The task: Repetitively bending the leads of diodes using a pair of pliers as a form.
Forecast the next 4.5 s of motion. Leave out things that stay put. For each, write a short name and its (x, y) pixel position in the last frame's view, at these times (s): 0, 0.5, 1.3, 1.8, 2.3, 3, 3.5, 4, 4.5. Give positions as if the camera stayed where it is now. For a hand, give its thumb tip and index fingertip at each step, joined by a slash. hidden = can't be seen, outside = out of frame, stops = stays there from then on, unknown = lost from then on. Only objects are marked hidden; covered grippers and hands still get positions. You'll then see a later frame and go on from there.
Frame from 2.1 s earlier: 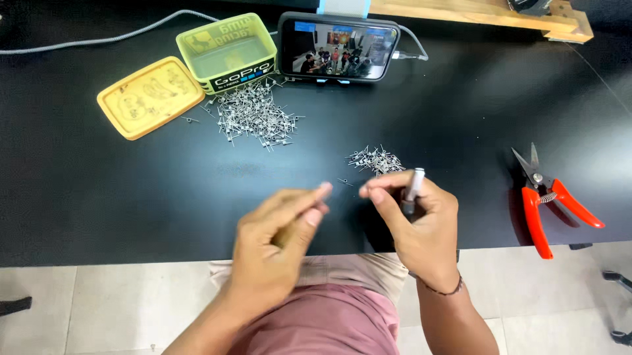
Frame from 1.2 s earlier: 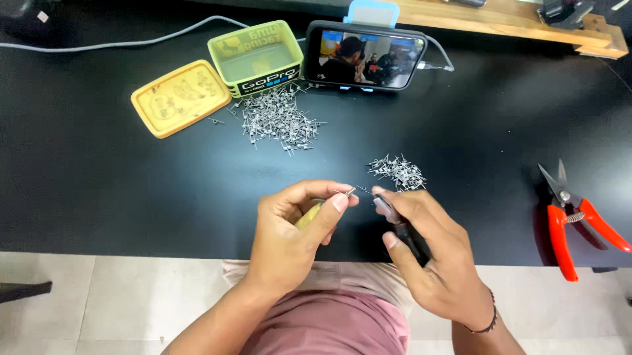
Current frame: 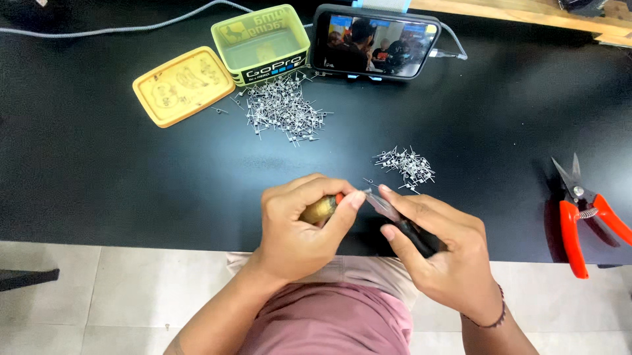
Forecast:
black-handled pliers: (405, 224) (408, 224) (394, 213) (395, 214) (398, 220) (400, 221) (400, 224) (401, 225) (413, 222)
small diode with wire leads: (364, 192) (353, 182) (353, 178) (351, 172) (353, 185) (358, 188) (360, 195) (364, 192) (356, 185)
left hand: (356, 193)/(354, 200) (344, 188)/(358, 175) (345, 189)/(354, 170) (340, 176)/(346, 171) (343, 195)/(350, 186) (355, 205)/(349, 180) (346, 204)/(359, 197) (356, 197)/(361, 196) (345, 194)/(357, 186)
right hand: (386, 227)/(384, 192) (387, 223)/(388, 191) (375, 218)/(373, 186) (379, 220)/(373, 189) (382, 224)/(374, 195) (384, 226)/(376, 197) (382, 227)/(375, 200) (384, 229)/(377, 200) (395, 226)/(389, 195)

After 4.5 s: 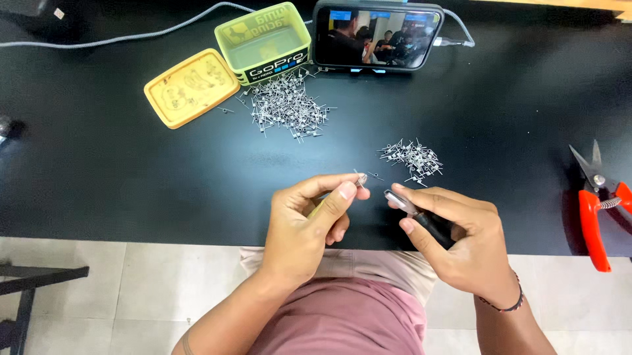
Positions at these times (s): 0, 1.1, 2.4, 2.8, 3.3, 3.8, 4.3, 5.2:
black-handled pliers: (420, 215) (415, 186) (408, 211) (408, 212) (415, 215) (405, 212) (400, 208) (405, 213)
small diode with wire leads: (375, 176) (387, 173) (364, 181) (366, 182) (367, 188) (354, 174) (356, 172) (358, 183)
left hand: (350, 188)/(362, 180) (350, 196)/(351, 162) (357, 189)/(359, 183) (356, 184)/(367, 193) (356, 191)/(363, 190) (345, 183)/(358, 170) (349, 186)/(353, 168) (343, 192)/(355, 186)
right hand: (402, 220)/(395, 189) (397, 175)/(394, 173) (391, 210)/(387, 184) (390, 212)/(388, 185) (398, 220)/(398, 189) (387, 211)/(387, 184) (383, 212)/(382, 183) (389, 219)/(382, 193)

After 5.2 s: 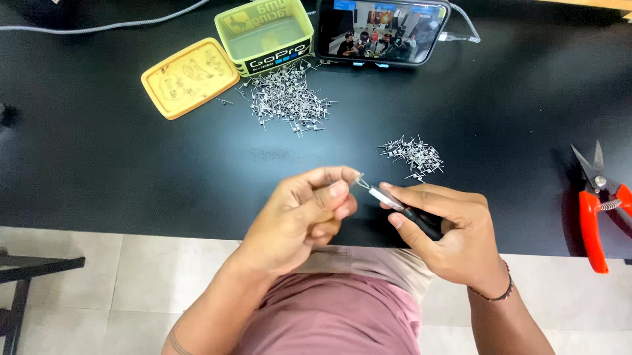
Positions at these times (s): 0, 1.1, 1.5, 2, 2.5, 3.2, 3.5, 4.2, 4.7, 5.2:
black-handled pliers: (406, 210) (411, 214) (410, 215) (425, 219) (415, 207) (453, 192) (442, 186) (465, 214) (429, 216) (423, 217)
wooden-handled pin tool with red collar: (321, 205) (329, 204) (327, 208) (325, 202) (330, 202) (287, 172) (324, 192) (368, 223) (333, 203) (337, 203)
small diode with wire leads: hidden hidden hidden hidden hidden hidden hidden (414, 209) (373, 181) (378, 185)
left hand: (344, 187)/(356, 182) (360, 197)/(364, 182) (359, 194)/(366, 183) (355, 183)/(363, 177) (361, 180)/(366, 177) (305, 158)/(280, 103) (345, 184)/(331, 139) (409, 223)/(413, 201) (365, 187)/(372, 179) (371, 190)/(379, 185)
right hand: (390, 215)/(383, 189) (394, 218)/(386, 192) (394, 217)/(388, 191) (419, 230)/(410, 198) (409, 195)/(405, 189) (447, 197)/(444, 190) (427, 180)/(438, 191) (409, 217)/(425, 214) (409, 216)/(408, 180) (400, 218)/(401, 187)

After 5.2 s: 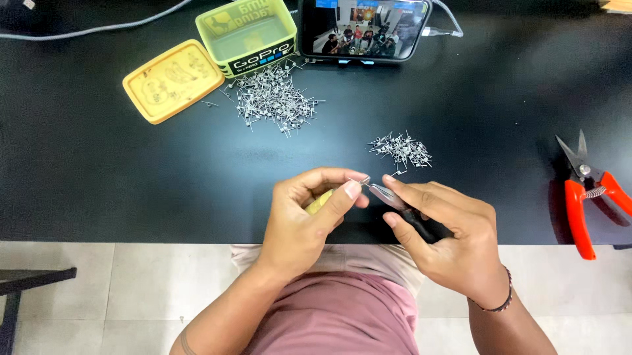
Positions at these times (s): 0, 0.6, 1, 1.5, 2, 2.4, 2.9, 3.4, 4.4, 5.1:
black-handled pliers: (409, 211) (410, 215) (407, 212) (400, 208) (409, 205) (409, 213) (410, 217) (408, 231) (424, 265) (391, 209)
wooden-handled pin tool with red collar: (323, 201) (321, 201) (317, 199) (324, 201) (317, 202) (314, 206) (318, 210) (316, 224) (322, 240) (308, 210)
small diode with wire leads: (363, 181) (365, 186) (355, 171) (362, 174) (357, 176) (354, 185) (362, 194) (357, 216) (357, 253) (344, 181)
left hand: (356, 186)/(365, 181) (354, 190)/(363, 183) (346, 182)/(359, 170) (358, 193)/(360, 175) (349, 184)/(359, 172) (348, 193)/(350, 184) (353, 203)/(354, 194) (353, 216)/(348, 224) (345, 247)/(343, 221) (343, 198)/(344, 180)
right hand: (387, 214)/(386, 182) (390, 221)/(390, 186) (386, 214)/(387, 183) (381, 213)/(379, 180) (389, 209)/(389, 176) (384, 216)/(388, 187) (384, 219)/(386, 187) (383, 232)/(381, 204) (398, 258)/(403, 232) (370, 210)/(371, 193)

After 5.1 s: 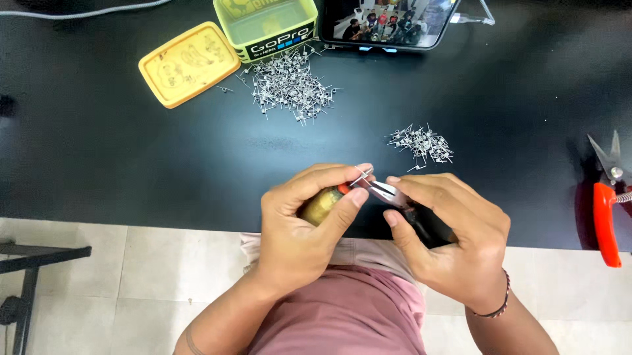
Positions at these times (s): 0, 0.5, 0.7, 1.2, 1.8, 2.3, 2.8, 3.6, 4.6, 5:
black-handled pliers: (412, 206) (413, 207) (412, 207) (412, 203) (418, 204) (419, 207) (420, 206) (422, 203) (441, 217) (448, 223)
wooden-handled pin tool with red collar: (325, 203) (326, 201) (326, 200) (335, 182) (333, 189) (333, 198) (337, 196) (343, 195) (340, 198) (335, 194)
small diode with wire leads: (363, 175) (367, 173) (368, 172) (365, 161) (371, 167) (375, 175) (378, 174) (380, 172) (380, 180) (375, 174)
left hand: (362, 192)/(364, 174) (362, 190)/(367, 172) (362, 188)/(366, 170) (354, 167)/(353, 156) (367, 183)/(361, 156) (363, 188)/(371, 176) (369, 191)/(372, 173) (377, 191)/(376, 170) (370, 187)/(376, 182) (368, 181)/(369, 179)
right hand: (390, 205)/(391, 188) (390, 211)/(394, 185) (391, 211)/(395, 185) (395, 212)/(397, 185) (399, 208)/(401, 186) (400, 210)/(401, 191) (401, 210)/(403, 192) (402, 207)/(406, 190) (417, 221)/(417, 192) (423, 223)/(426, 197)

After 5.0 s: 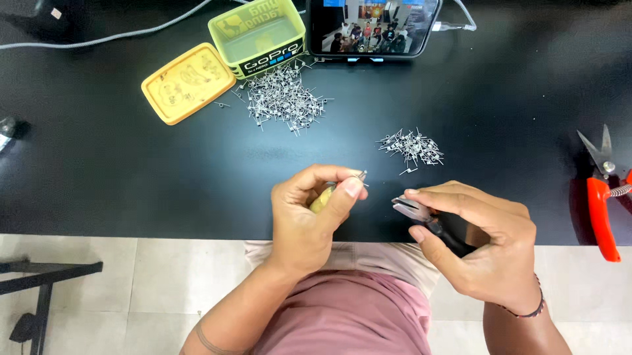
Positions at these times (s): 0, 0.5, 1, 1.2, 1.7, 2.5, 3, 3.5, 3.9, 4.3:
black-handled pliers: (433, 221) (431, 210) (422, 212) (420, 210) (417, 213) (433, 308) (433, 310) (424, 302) (460, 196) (433, 180)
wooden-handled pin tool with red collar: (325, 198) (328, 194) (324, 203) (325, 205) (326, 208) (335, 291) (331, 295) (334, 293) (266, 171) (291, 185)
small diode with wire leads: (362, 177) (359, 164) (361, 182) (364, 185) (367, 191) (361, 311) (356, 316) (359, 311) hidden hidden
left hand: (355, 184)/(357, 182) (357, 184)/(358, 167) (353, 190)/(357, 181) (357, 196)/(358, 187) (356, 196)/(361, 205) (360, 308)/(375, 291) (354, 313)/(369, 298) (355, 310)/(372, 292) (286, 156)/(259, 105) (311, 168)/(317, 149)
right hand: (410, 222)/(412, 197) (409, 213)/(411, 188) (399, 212)/(400, 191) (400, 209)/(399, 187) (394, 214)/(395, 193) (406, 300)/(414, 271) (413, 307)/(413, 280) (412, 309)/(408, 274) (450, 197)/(450, 193) (416, 170)/(426, 183)

